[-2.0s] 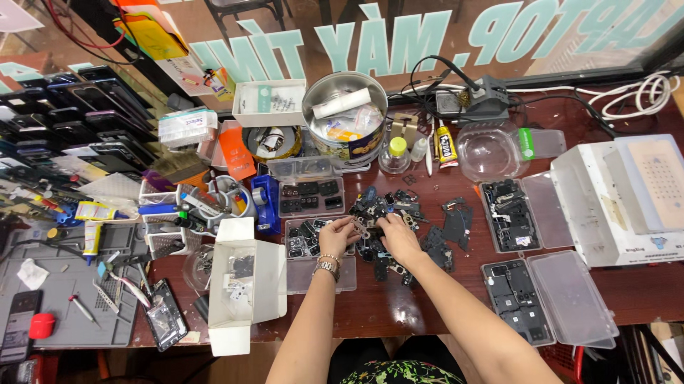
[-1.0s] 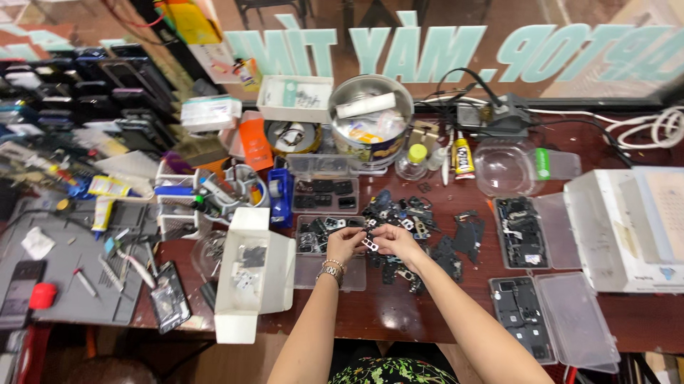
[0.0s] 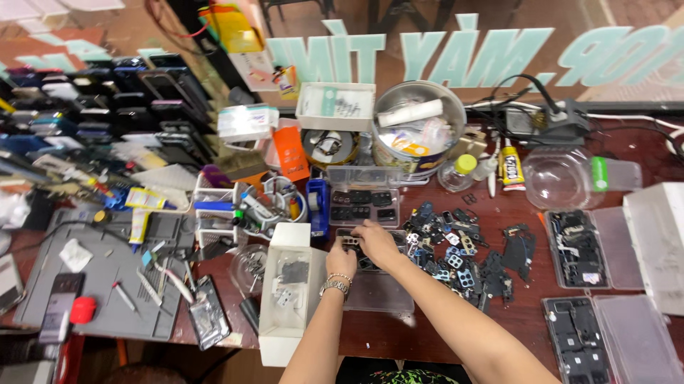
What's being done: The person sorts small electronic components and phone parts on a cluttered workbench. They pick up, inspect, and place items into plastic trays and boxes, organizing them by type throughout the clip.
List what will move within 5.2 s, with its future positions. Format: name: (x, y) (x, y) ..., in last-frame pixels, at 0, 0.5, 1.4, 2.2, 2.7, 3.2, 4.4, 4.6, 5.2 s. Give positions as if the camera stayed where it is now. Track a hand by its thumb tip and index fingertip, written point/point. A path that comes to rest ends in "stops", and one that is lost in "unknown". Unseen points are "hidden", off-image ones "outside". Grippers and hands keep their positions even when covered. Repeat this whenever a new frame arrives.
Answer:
narrow metal camera lens frame: hidden (415, 239) (427, 244) (350, 238) (367, 237) hidden hidden hidden hidden
black camera cover plate: hidden hidden hidden hidden hidden hidden (427, 245) (412, 234) (398, 247)
left hand: (349, 250)/(343, 239) (407, 241)/(408, 236) (418, 241)/(419, 241) (346, 260)/(343, 249) (358, 246)/(361, 240) (415, 248)/(417, 246) (424, 254)/(418, 246) (411, 240)/(409, 237) (395, 256)/(397, 252)
right hand: (360, 238)/(355, 233) (442, 241)/(443, 236) (446, 243)/(436, 239) (368, 249)/(366, 243) (378, 235)/(378, 228) (450, 254)/(449, 246) (435, 254)/(439, 249) (437, 238)/(437, 233) (434, 268)/(437, 245)

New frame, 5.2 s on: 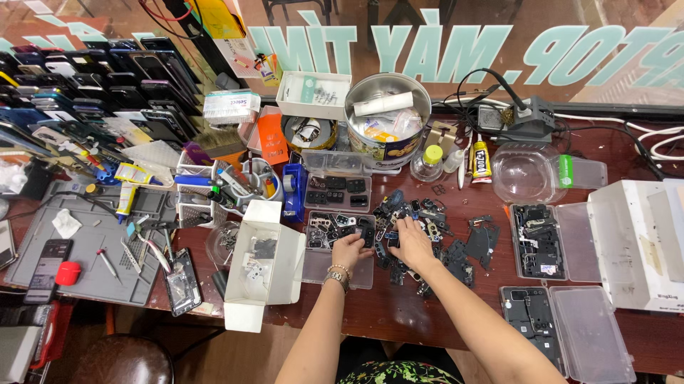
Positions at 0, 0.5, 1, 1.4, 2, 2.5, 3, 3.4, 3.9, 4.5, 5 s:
black camera cover plate: (366, 231) (377, 230) (394, 233) (392, 234) (399, 230) (404, 226) (404, 228) (403, 219) (380, 211) (350, 182) (347, 193)
silver-rimmed rectangular camera cover: hidden (402, 233) (406, 233) (406, 233) (415, 228) (411, 221) (395, 220) (374, 221) (349, 221) (356, 235) (356, 235)
left hand: (361, 240)/(364, 237) (371, 236)/(373, 229) (399, 239)/(398, 233) (397, 243)/(396, 234) (388, 246)/(389, 244) (394, 228)/(398, 220) (393, 230)/(397, 220) (369, 222)/(372, 214) (353, 233)/(351, 231) (338, 200)/(340, 197) (339, 196)/(339, 191)
right hand: (392, 250)/(396, 228) (410, 232)/(411, 228) (419, 232)/(418, 227) (417, 234)/(417, 228) (425, 231)/(428, 226) (418, 234)/(418, 224) (413, 234)/(412, 229) (410, 224)/(410, 220) (389, 215)/(388, 211) (359, 195)/(357, 187) (353, 199)/(354, 186)

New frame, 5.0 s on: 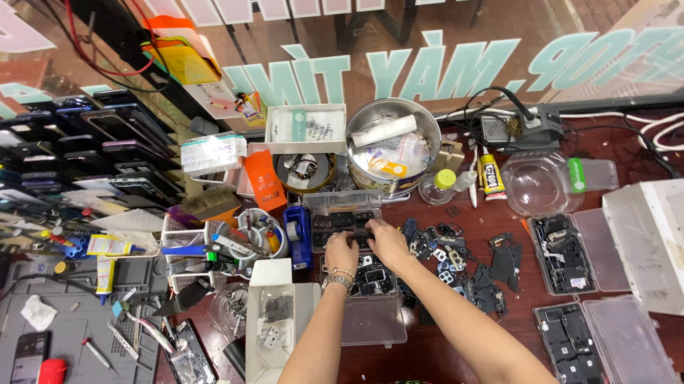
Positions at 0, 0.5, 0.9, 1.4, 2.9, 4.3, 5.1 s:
flat black phone bracket: hidden hidden (457, 245) (490, 248) stops
small metal camera bezel: hidden hidden hidden hidden (437, 260) (355, 262) hidden
left hand: (353, 241)/(352, 235) (405, 239)/(404, 235) (438, 256)/(435, 253) (443, 268)/(440, 262) (427, 261)/(427, 254) (336, 259)/(338, 254) (414, 256)/(416, 255)
right hand: (371, 242)/(369, 229) (448, 230)/(451, 225) (466, 252)/(472, 247) (506, 264)/(515, 256) (452, 264)/(447, 261) (369, 258)/(366, 252) (443, 261)/(451, 253)

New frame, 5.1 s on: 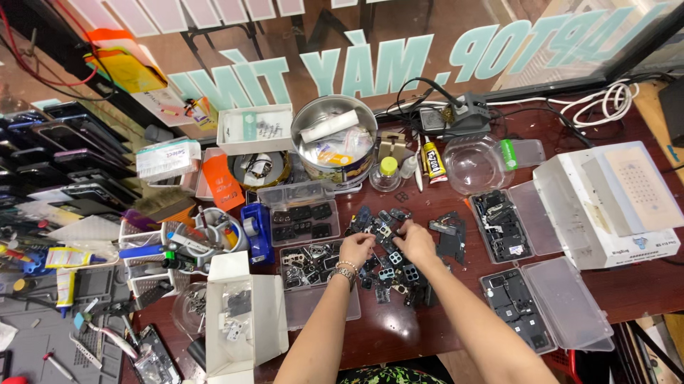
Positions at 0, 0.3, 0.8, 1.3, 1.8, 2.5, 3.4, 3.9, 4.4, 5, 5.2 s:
black and blue camera cover: hidden hidden (387, 220) (388, 221) (393, 211) (370, 210) (327, 210) (327, 199) (318, 209) (317, 209) (321, 224)
left hand: (371, 239)/(374, 238) (379, 242)/(382, 240) (380, 230)/(383, 236) (381, 219)/(378, 211) (382, 209)/(386, 201) (363, 211)/(363, 206) (317, 213)/(319, 208) (302, 213)/(304, 209) (305, 218)/(304, 212) (309, 217)/(310, 213) (306, 218)/(309, 215)
right hand: (396, 240)/(403, 232) (397, 244)/(399, 229) (397, 234)/(395, 226) (401, 221)/(396, 212) (406, 207)/(400, 204) (381, 206)/(377, 204) (335, 208)/(332, 204) (337, 198)/(335, 195) (329, 211)/(329, 206) (329, 209)/(328, 205) (332, 219)/(328, 216)

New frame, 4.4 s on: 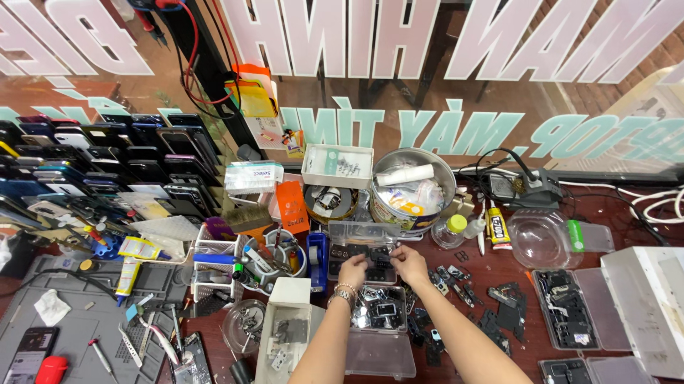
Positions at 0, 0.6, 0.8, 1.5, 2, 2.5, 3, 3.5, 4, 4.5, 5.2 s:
black and blue camera cover: (381, 256) (379, 256) (381, 272) hidden hidden hidden hidden hidden hidden hidden hidden
white square camera lens frame: hidden hidden hidden hidden hidden hidden hidden (459, 292) (473, 307) (455, 306) (385, 293)
left hand: (366, 263)/(363, 256) (370, 262)/(370, 258) (367, 262)/(369, 260) (383, 286)/(384, 284) (442, 293)/(441, 291) (447, 296)/(447, 293) (429, 292)/(428, 289) (439, 297)/(438, 294) (459, 333)/(454, 317) (446, 304)/(444, 299) (372, 292)/(371, 285)
right hand: (392, 261)/(393, 256) (393, 259)/(392, 254) (394, 269)/(389, 266) (411, 297)/(411, 289) (487, 294)/(486, 289) (473, 305)/(481, 293) (462, 302)/(464, 288) (464, 295)/(458, 286) (481, 312)/(473, 298) (476, 309)/(472, 299) (394, 293)/(392, 288)

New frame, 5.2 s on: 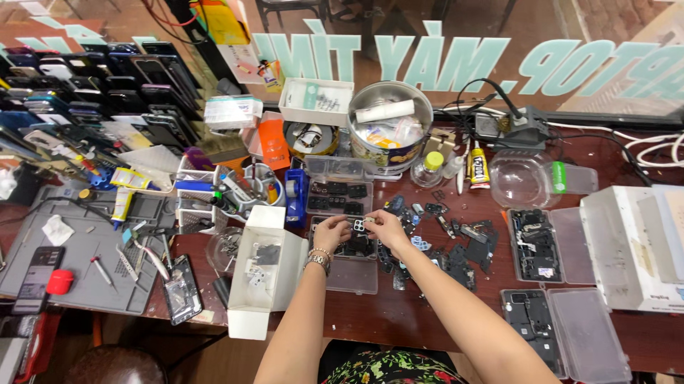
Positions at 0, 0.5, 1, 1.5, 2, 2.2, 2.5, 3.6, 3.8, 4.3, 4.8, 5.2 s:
small black lens cover: hidden hidden (360, 222) (374, 197) (377, 183) hidden hidden hidden hidden hidden hidden hidden
light blue square camera lens frame: hidden hidden hidden hidden hidden hidden hidden (405, 244) (381, 233) (366, 228) hidden hidden
left hand: (346, 223)/(347, 218) (346, 236)/(344, 235) (351, 228)/(352, 223) (340, 208)/(342, 205) (346, 204)/(349, 198) (364, 202)/(366, 198) (411, 228)/(413, 226) (396, 243)/(395, 237) (372, 234)/(372, 230) (355, 225)/(357, 222) (393, 222)/(396, 221) (396, 224)/(398, 223)
right hand: (364, 224)/(364, 219) (362, 240)/(365, 231) (362, 229)/(362, 219) (382, 199)/(381, 195) (376, 187)/(376, 179) (400, 195)/(401, 190) (424, 239)/(427, 231) (413, 242)/(409, 238) (388, 232)/(386, 228) (375, 225)/(377, 219) (412, 233)/(420, 219) (419, 226)/(422, 221)

